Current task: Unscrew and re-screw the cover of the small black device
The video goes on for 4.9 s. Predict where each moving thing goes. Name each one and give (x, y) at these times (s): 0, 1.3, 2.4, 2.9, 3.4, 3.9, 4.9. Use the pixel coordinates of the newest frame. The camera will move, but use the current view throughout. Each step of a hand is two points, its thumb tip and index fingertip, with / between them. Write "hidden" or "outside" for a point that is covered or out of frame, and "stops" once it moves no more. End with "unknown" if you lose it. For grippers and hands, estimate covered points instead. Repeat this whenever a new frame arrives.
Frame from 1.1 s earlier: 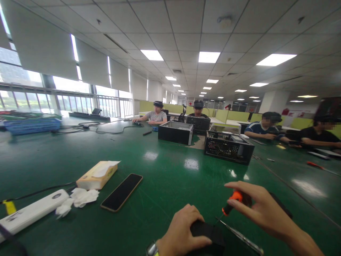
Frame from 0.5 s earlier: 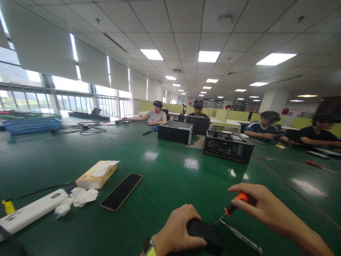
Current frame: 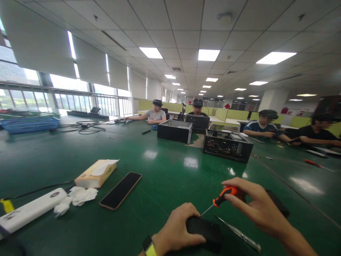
orange and black screwdriver: (221, 198) (222, 214) (222, 207) (222, 210) (221, 216) (219, 216) (226, 222)
right hand: (228, 196)/(223, 188) (221, 213)/(217, 201) (226, 202)/(220, 195) (226, 205)/(220, 199) (227, 217)/(218, 207) (229, 217)/(216, 202) (226, 220)/(218, 206)

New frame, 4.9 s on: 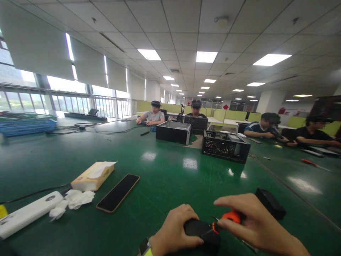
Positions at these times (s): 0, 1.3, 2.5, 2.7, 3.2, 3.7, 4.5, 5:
orange and black screwdriver: (222, 223) (225, 199) (224, 217) (233, 229) (226, 226) (227, 225) (224, 224) (229, 226)
right hand: (222, 221)/(214, 207) (215, 208)/(209, 196) (214, 205)/(209, 199) (216, 214)/(213, 205) (212, 210)/(213, 210) (214, 209)/(212, 203) (216, 209)/(224, 213) (218, 206)/(233, 215)

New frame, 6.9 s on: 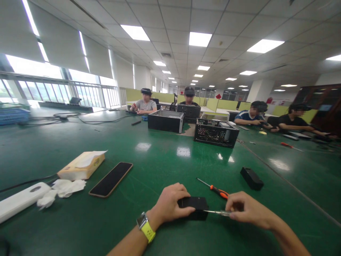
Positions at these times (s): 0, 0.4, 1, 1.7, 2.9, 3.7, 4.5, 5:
clear tester screwdriver: (222, 213) (218, 209) (212, 208) (213, 201) (218, 213) hidden (220, 213) (220, 213)
small black device: (192, 208) (192, 207) (192, 203) (192, 203) (193, 204) (195, 205) (270, 170) (262, 178)
left hand: (194, 211)/(191, 201) (193, 211)/(190, 200) (192, 209)/(189, 199) (193, 211)/(190, 198) (194, 210)/(194, 193) (195, 213)/(191, 198) (190, 196)/(189, 185) (190, 200)/(190, 188)
right hand: (228, 216)/(229, 218) (223, 211)/(224, 213) (212, 211)/(214, 213) (214, 205)/(207, 194) (229, 210)/(222, 209) (202, 212)/(202, 190) (268, 173)/(278, 177) (262, 176)/(272, 178)

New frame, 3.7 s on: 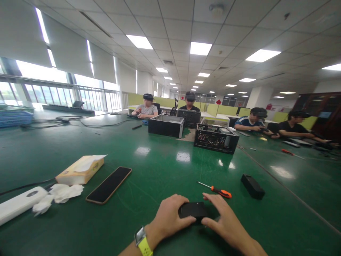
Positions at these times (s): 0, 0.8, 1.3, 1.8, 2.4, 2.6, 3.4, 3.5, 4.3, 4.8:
orange and black screwdriver: (218, 191) (218, 191) (218, 191) (218, 191) (218, 191) (218, 191) (227, 183) (225, 194) (222, 194) (217, 194)
clear tester screwdriver: hidden (220, 222) (220, 222) (220, 222) (217, 219) (223, 210) (223, 206) stops
small black device: (194, 213) (271, 178) (263, 186) (269, 192) stops
small black device: (253, 187) (253, 187) (253, 187) (236, 177) (192, 212) (193, 211) (194, 214) stops
left hand: (194, 222)/(190, 206) (189, 203)/(188, 191) (189, 208)/(190, 195) (190, 207)/(191, 192) (193, 218)/(190, 202) (193, 215)/(191, 202) (195, 221)/(192, 206) (194, 220)/(193, 206) (193, 221)/(196, 206) (194, 221)/(196, 207)
right hand: (202, 221)/(201, 197) (269, 181)/(279, 185) (263, 184)/(274, 187) (233, 185)/(235, 178) (223, 222)/(221, 214) (225, 205)/(224, 203) (237, 180)/(232, 182) (236, 184)/(233, 187) stops

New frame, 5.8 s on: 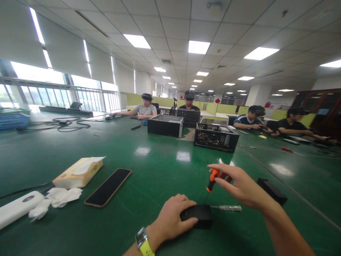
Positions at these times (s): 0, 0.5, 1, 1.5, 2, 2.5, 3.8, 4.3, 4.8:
orange and black screwdriver: (212, 183) (213, 186) (211, 192) (211, 193) (210, 193) (210, 194) (213, 190) stops
right hand: (214, 179)/(207, 170) (214, 183)/(208, 178) (206, 181)/(211, 190) (205, 181)/(210, 190) (206, 182)/(211, 190) (206, 184)/(211, 191) (216, 185)/(211, 179) (216, 185)/(213, 182) (216, 180)/(218, 184)

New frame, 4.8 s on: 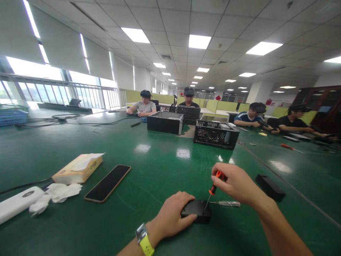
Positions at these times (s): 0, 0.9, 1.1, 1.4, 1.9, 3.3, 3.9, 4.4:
orange and black screwdriver: (215, 186) (215, 182) (217, 180) (215, 181) (214, 181) (212, 182) (218, 186) (209, 190)
right hand: (215, 176)/(217, 179) (214, 175)/(217, 177) (216, 173)/(219, 176) (213, 173)/(216, 176) (213, 174)/(216, 176) (209, 177)/(208, 175) (213, 172)/(221, 181) (204, 178)/(212, 186)

